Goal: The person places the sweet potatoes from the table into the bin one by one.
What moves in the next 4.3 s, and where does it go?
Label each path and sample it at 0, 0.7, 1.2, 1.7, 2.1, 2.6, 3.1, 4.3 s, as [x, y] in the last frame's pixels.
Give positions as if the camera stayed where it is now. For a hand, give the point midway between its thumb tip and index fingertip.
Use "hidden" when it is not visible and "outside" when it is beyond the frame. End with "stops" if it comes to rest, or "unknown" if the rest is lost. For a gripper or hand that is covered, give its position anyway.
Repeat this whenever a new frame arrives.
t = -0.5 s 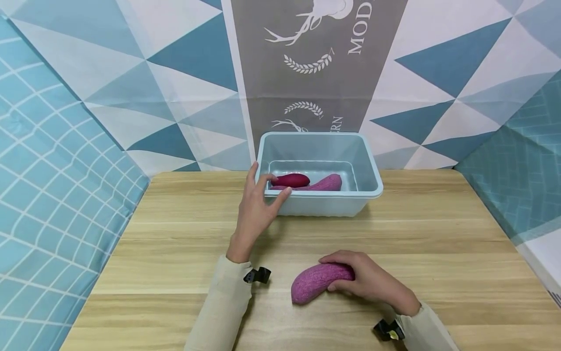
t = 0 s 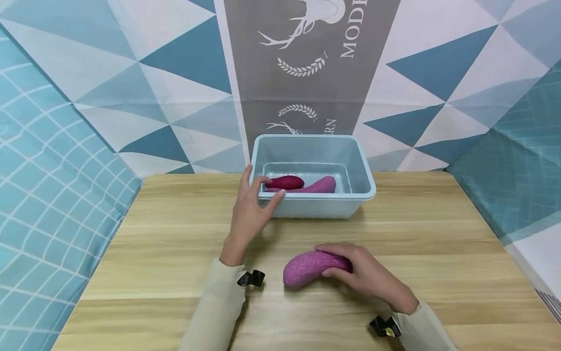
large pinkish-purple sweet potato: [316, 266] [315, 239] [312, 228] [310, 213] [306, 197] [302, 184] [299, 171] [303, 152]
right hand: [316, 263] [316, 237] [313, 225] [311, 211] [307, 196] [303, 182] [300, 168] [304, 151]

